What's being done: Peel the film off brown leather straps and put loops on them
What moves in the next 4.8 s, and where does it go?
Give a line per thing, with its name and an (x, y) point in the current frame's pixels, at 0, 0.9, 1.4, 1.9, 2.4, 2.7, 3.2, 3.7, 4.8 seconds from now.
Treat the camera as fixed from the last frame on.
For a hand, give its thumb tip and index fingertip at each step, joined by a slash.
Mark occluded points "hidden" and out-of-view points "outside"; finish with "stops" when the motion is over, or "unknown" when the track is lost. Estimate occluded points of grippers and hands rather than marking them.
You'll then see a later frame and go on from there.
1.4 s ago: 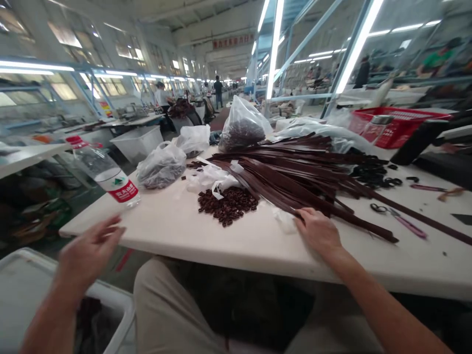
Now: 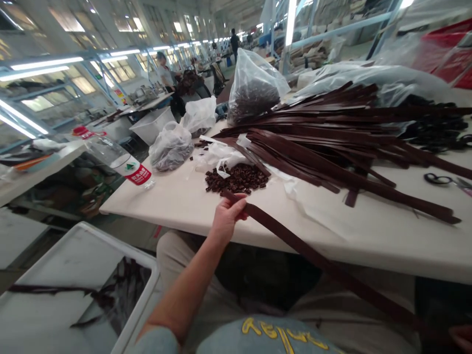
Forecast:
brown leather strap: (324, 265) (278, 264) (304, 279) (297, 281) (311, 273) (322, 271) (323, 251) (319, 258) (293, 258)
small brown leather loop: hidden hidden hidden hidden hidden (247, 186) (275, 226) (287, 243) (275, 243)
left hand: (246, 199)/(245, 196) (273, 253)/(270, 260) (280, 260)/(276, 264) (278, 273)/(283, 273) (249, 195)/(252, 191) (251, 188)/(251, 187) (274, 222)/(273, 221) (291, 250)/(290, 237) (281, 248)/(280, 244)

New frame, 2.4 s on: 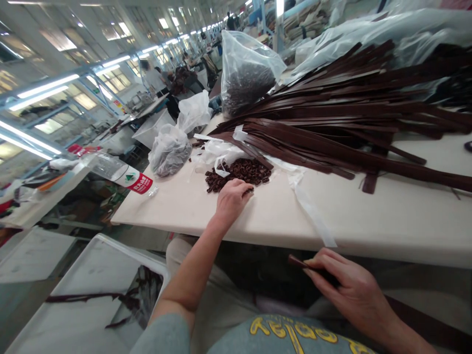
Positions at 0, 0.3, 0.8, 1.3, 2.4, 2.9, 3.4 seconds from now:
brown leather strap: (328, 277) (341, 276) (338, 256) (335, 264) (306, 262) (306, 268) (300, 267)
small brown leather loop: hidden (249, 185) (280, 228) (296, 248) (283, 247) (302, 265) (309, 271)
left hand: (251, 194)/(254, 189) (252, 186)/(253, 185) (278, 226)/(279, 222) (301, 257)/(300, 240) (290, 253)/(289, 247) (308, 275)/(305, 263) (313, 280)/(309, 269)
right hand: (308, 267)/(304, 270) (319, 267)/(316, 272) (318, 243)/(311, 247) (310, 255)/(305, 259) (300, 266)/(295, 262) (305, 275)/(310, 288) (303, 274)/(310, 287)

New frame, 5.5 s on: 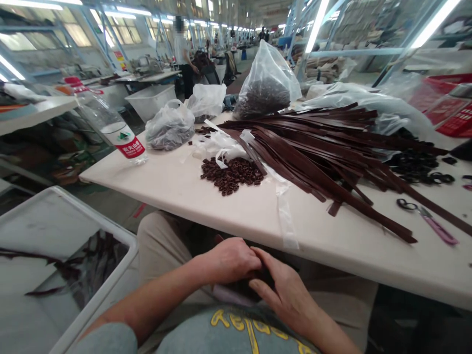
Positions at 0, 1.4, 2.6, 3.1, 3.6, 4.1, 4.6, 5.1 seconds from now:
brown leather strap: (264, 275) (275, 273) hidden hidden (350, 286) (294, 272) (300, 263) (301, 259)
clear plastic film sleeve: (247, 137) (247, 137) (247, 137) (250, 139) (261, 183) (264, 254) (263, 240) (264, 235)
left hand: (258, 278)/(256, 278) (252, 217)/(251, 212) (284, 173)/(280, 173) (255, 139)/(256, 140) (260, 218)/(270, 220) (249, 257)/(258, 267) (252, 245)/(250, 225) (265, 252)/(265, 243)
right hand: (253, 283)/(247, 258) (275, 277)/(269, 283) unknown

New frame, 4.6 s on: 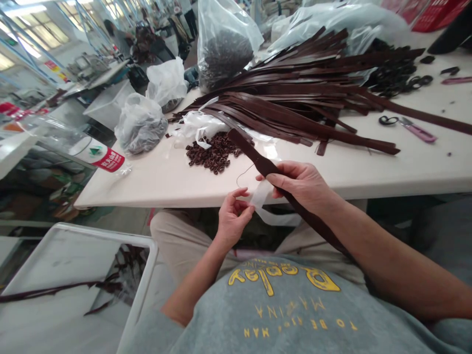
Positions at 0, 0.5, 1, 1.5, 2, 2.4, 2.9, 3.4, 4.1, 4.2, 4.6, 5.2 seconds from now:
brown leather strap: (295, 204) (294, 200) (299, 188) (294, 192) (267, 215) (256, 224) (258, 218) (275, 225) (277, 235) (272, 234) (271, 238) (264, 239)
clear plastic film sleeve: (261, 199) (261, 194) (266, 196) (226, 188) (147, 226) (192, 231) (214, 228) (252, 214) (249, 222) (247, 222) (249, 227) (248, 233)
left hand: (254, 207)/(247, 191) (267, 208)/(266, 201) (263, 223)/(263, 224) (194, 198)/(195, 209) (157, 198)/(169, 207) (206, 198)/(209, 203) (245, 212)/(246, 214) (274, 223)/(273, 224) (258, 225)/(258, 227) (264, 228)/(263, 230) (239, 218)/(240, 225) (244, 223)/(250, 226)
right hand: (264, 176)/(260, 175) (263, 172)/(261, 174) (275, 157)/(275, 159) (271, 168)/(270, 169) (265, 220)/(268, 227) (257, 227)/(263, 236) (254, 224)/(260, 231) (274, 227)/(284, 238) (272, 231)/(278, 243) (269, 234)/(272, 241) (270, 241)/(276, 249) (264, 241)/(274, 250)

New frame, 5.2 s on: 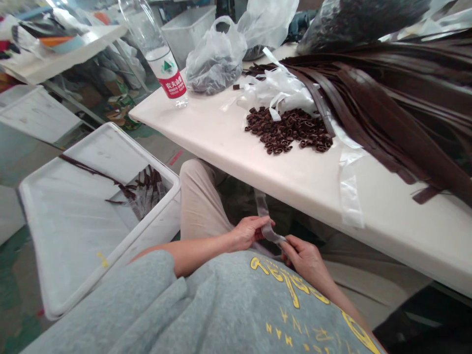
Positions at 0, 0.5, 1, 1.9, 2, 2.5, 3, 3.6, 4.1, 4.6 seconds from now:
brown leather strap: (280, 241) (277, 233) (275, 231) (276, 229) (276, 229) (284, 240) (316, 256) (326, 258) (314, 246) (307, 237)
clear plastic film sleeve: (266, 226) (256, 212) (264, 220) (270, 222) (270, 222) (281, 237) (313, 256) (337, 270) hidden hidden
left hand: (270, 216)/(271, 221) (265, 213)/(264, 214) (260, 208)/(259, 208) (265, 210)/(264, 207) (264, 208)/(262, 209) (260, 205)/(258, 205) (268, 213)/(266, 208) (285, 217)/(284, 202) (303, 236)/(303, 228) (304, 227)/(291, 233)
right hand: (279, 242)/(283, 256) (277, 234)/(279, 246) (275, 235)/(276, 245) (272, 228)/(273, 240) (272, 229)/(275, 241) (282, 242)/(287, 253) (341, 275)/(348, 296) (331, 266)/(335, 280) (301, 243)/(294, 241) (304, 240)/(298, 231)

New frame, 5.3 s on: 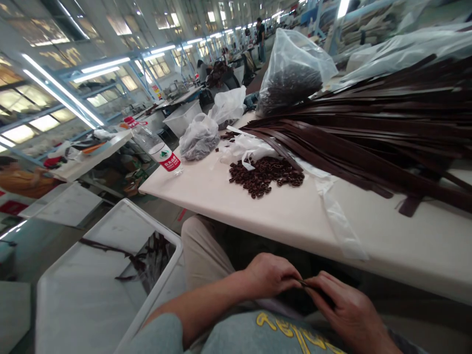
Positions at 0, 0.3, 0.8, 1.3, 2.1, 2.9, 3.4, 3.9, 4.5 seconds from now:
brown leather strap: (319, 292) (342, 288) (353, 285) (366, 262) (367, 286) (343, 279) (326, 278) (321, 277) (315, 280)
small brown leather loop: hidden hidden (260, 188) (297, 223) (315, 258) (303, 252) (298, 254) (298, 258) (310, 274)
left hand: (305, 290)/(303, 284) (263, 205)/(265, 203) (258, 191)/(260, 193) (301, 229)/(298, 215) (325, 259)/(311, 260) (307, 253)/(308, 246) (301, 255)/(302, 250) (302, 260)/(302, 254) (311, 280)/(311, 269)
right hand: (308, 287)/(303, 288) (326, 282)/(320, 281) (335, 278)/(327, 274) (337, 247)/(331, 246) (326, 265)/(320, 267) (321, 270)/(316, 263) (318, 274)/(317, 280) (318, 285)/(316, 273) (310, 286)/(313, 288)

